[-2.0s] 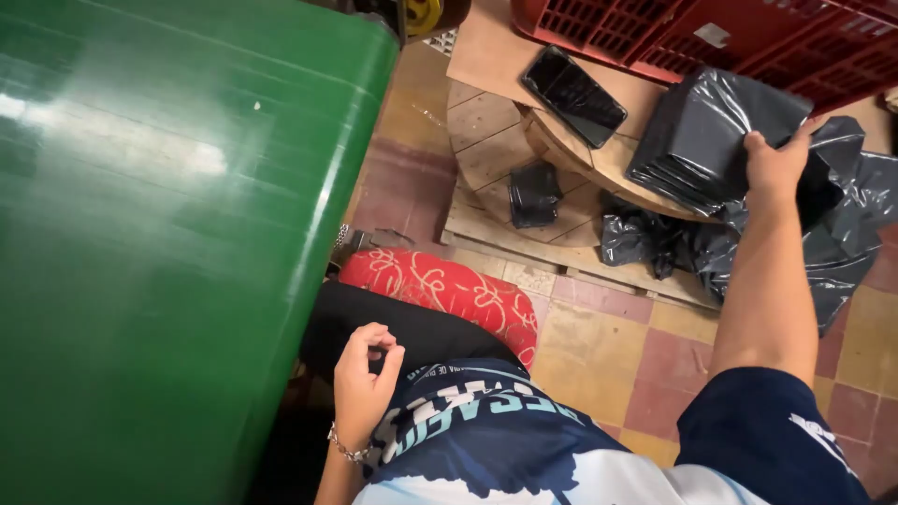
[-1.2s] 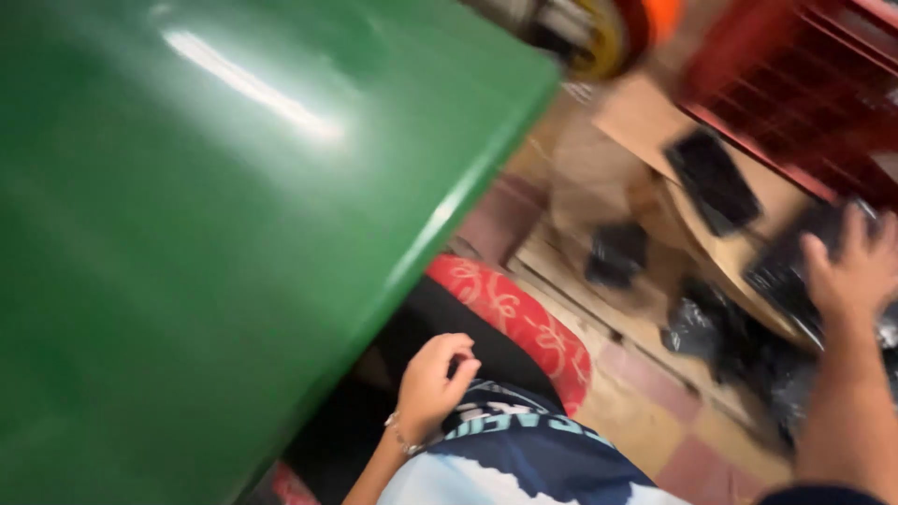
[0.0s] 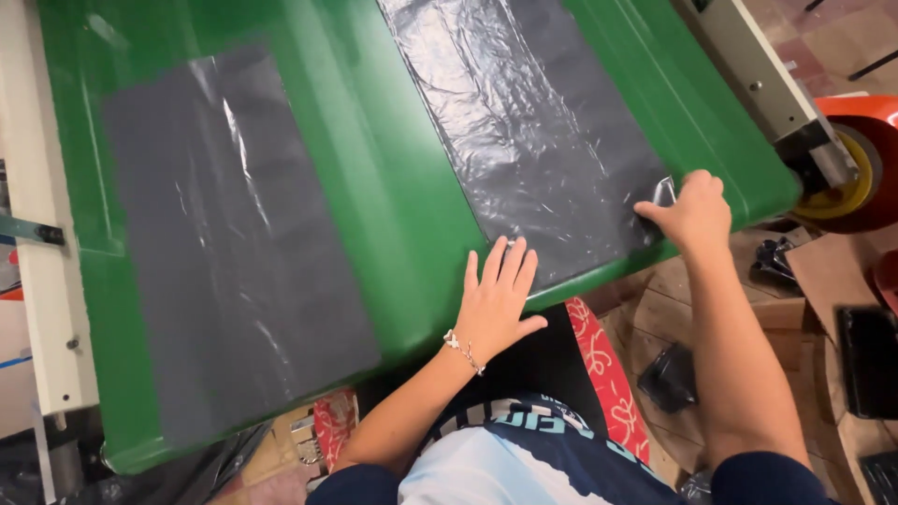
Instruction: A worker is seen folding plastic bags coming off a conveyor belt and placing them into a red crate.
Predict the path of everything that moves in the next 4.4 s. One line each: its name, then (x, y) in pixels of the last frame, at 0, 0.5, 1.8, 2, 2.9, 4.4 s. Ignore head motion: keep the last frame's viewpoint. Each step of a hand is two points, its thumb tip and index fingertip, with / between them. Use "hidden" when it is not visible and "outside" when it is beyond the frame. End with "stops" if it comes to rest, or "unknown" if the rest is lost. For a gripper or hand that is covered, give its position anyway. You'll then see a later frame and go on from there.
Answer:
black plastic bag: (530, 133) (531, 136) (504, 149) (503, 142) (501, 177) (516, 201)
left hand: (539, 323)/(531, 256) (551, 289)/(525, 258) (414, 129)/(398, 115) (420, 130)/(403, 102) (369, 138)/(400, 154) (474, 171)/(490, 218)
right hand: (636, 210)/(687, 188) (672, 163)/(692, 132) (563, 81)/(574, 80) (557, 84)/(578, 55) (587, 172)/(578, 171) (518, 251)/(509, 253)

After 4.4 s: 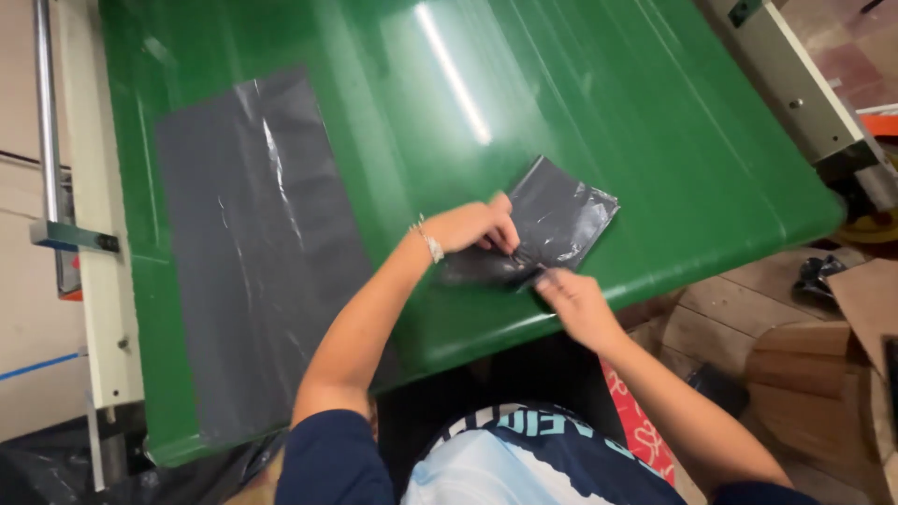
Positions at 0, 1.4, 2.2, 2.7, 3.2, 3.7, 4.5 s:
black plastic bag: (544, 227) (561, 205) stops
black plastic bag: (260, 252) (296, 241) (304, 249) (288, 236) (324, 281) (334, 196) (334, 201)
left hand: (503, 197)/(517, 242) (350, 368)/(338, 356) (312, 406)/(276, 375) (229, 397)/(235, 378) (255, 428)/(252, 421) (179, 201)/(190, 207) (318, 236)/(295, 206)
right hand: (545, 276)/(536, 278) (383, 348)/(359, 302) (342, 338)/(316, 335) (329, 339)/(330, 342) (411, 365)/(408, 359) (319, 114)/(328, 110) (313, 131)/(312, 111)

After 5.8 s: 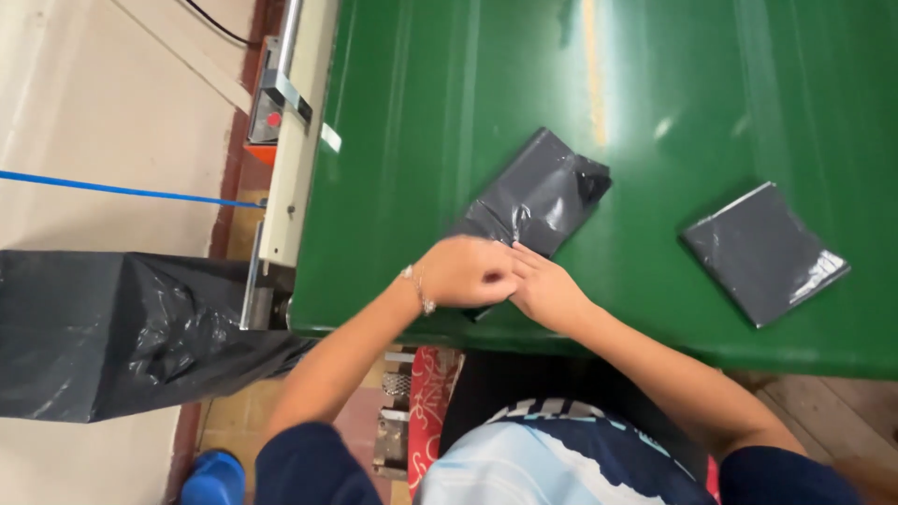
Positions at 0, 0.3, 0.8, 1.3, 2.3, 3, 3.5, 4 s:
black plastic bag: (766, 252) (766, 252) (766, 252) (855, 265) (815, 349) outside hidden hidden
black plastic bag: (526, 208) (541, 199) (553, 199) (800, 247) (880, 335) outside outside outside
left hand: (509, 279)/(500, 272) (490, 153)/(515, 203) (521, 183)/(505, 171) (746, 221)/(729, 206) (871, 315)/(892, 303) (712, 470)/(720, 460) (714, 466)/(717, 458) (711, 462)/(713, 456)
right hand: (509, 289)/(492, 269) (562, 234)/(566, 257) (571, 218)/(570, 214) (814, 271)/outside outside outside outside outside

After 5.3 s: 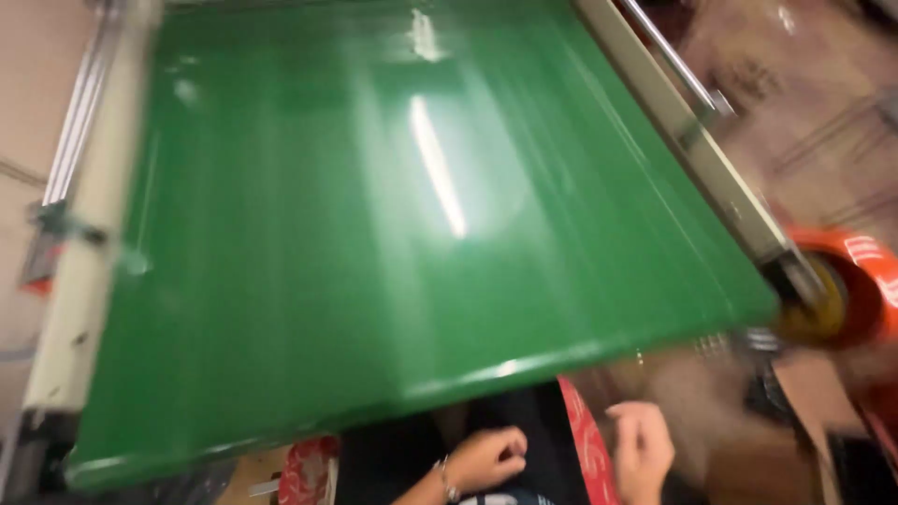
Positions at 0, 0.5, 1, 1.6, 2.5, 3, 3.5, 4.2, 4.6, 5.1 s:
black plastic bag: hidden (250, 41) (250, 41) (250, 41) (595, 147) (595, 169) (555, 170) (547, 166) (541, 169) (535, 220)
right hand: (632, 414)/(611, 415) (506, 372)/(498, 373) (570, 348)/(573, 333) (657, 296)/(694, 282) (658, 250)/(671, 229) (683, 372)/(664, 314) (601, 188)/(608, 184) (567, 179)/(585, 155) (563, 169)/(568, 154) (600, 266)/(594, 264)

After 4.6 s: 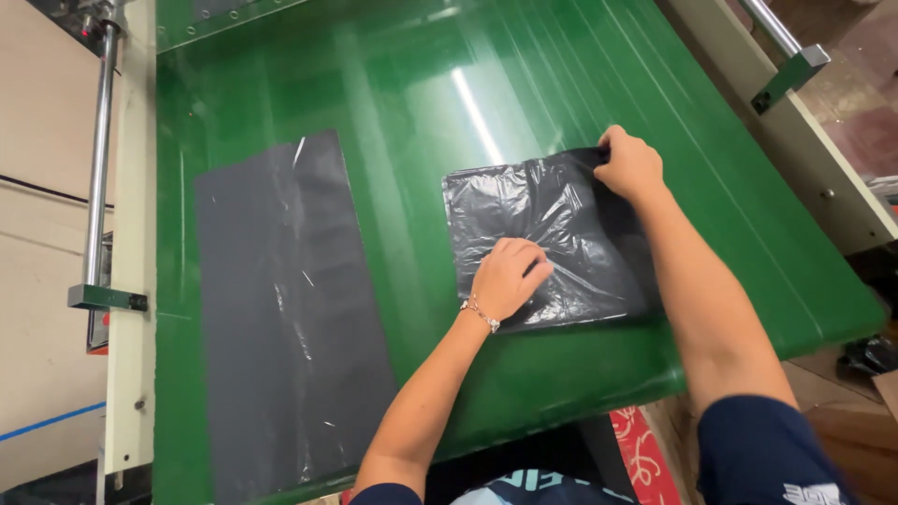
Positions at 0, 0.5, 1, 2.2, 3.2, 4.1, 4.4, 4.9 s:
black plastic bag: (550, 238) (552, 286) (557, 295) (611, 296) (594, 294) stops
black plastic bag: (292, 316) (292, 316) (292, 316) (292, 316) (297, 339) (310, 316) (323, 339) (357, 285)
left hand: (551, 265)/(541, 266) (452, 253)/(454, 251) (560, 295)/(550, 257) (569, 276)/(548, 279) (382, 489)/(342, 417) (230, 459)/(236, 443) outside/(243, 494) (204, 297)/(200, 298)
right hand: (597, 170)/(604, 150) (643, 301)/(634, 304) (526, 295)/(533, 249) (629, 322)/(619, 313) (404, 414)/(384, 375) (351, 379)/(332, 396) (389, 446)/(380, 435) (385, 240)/(378, 235)

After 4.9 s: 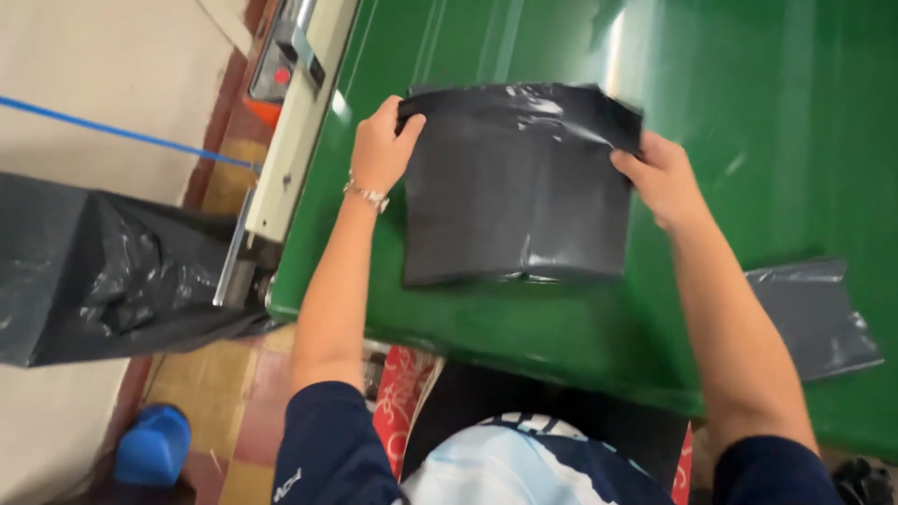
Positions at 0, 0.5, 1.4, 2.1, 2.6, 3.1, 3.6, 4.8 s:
black plastic bag: (519, 185) (513, 185) (506, 187) (500, 224) (499, 223) (531, 239) (543, 229) (795, 316)
left hand: (418, 118)/(411, 117) (426, 107)/(414, 101) (541, 247)/(534, 187) (390, 147)/(442, 173) (434, 254)/(409, 216) (471, 320)/(464, 316) (514, 190)/(512, 213) (828, 281)/(794, 263)
right hand: (618, 159)/(614, 150) (593, 150)/(618, 122) (575, 130)/(595, 77) (577, 204)/(575, 192) (589, 256)/(576, 249) (499, 316)/(485, 286) (578, 262)/(569, 253) (840, 355)/outside

